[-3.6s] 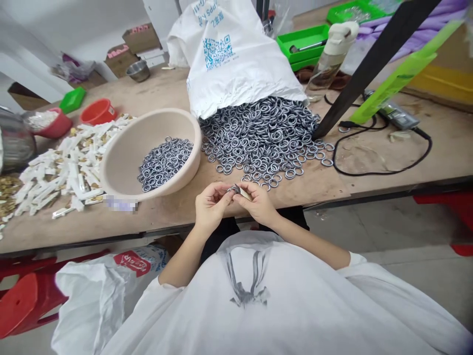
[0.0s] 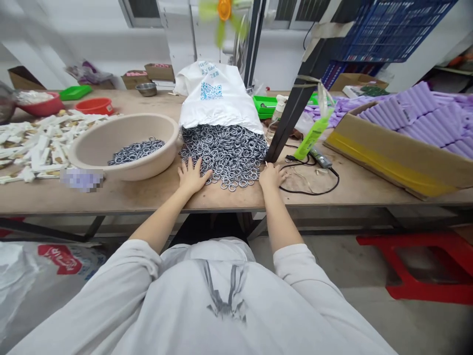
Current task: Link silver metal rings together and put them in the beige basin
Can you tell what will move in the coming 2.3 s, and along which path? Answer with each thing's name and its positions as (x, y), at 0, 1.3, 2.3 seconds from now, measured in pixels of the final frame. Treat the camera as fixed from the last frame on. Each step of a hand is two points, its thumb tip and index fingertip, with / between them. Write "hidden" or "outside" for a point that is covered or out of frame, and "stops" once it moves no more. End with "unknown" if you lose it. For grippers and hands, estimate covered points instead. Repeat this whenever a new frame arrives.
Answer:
small wooden stick: hidden (258, 165) (217, 183)
left hand: (213, 171)/(201, 159) (204, 172)/(208, 170) (209, 186)/(208, 192)
right hand: (267, 168)/(266, 167) (256, 166)/(255, 161) (207, 181)/(212, 189)

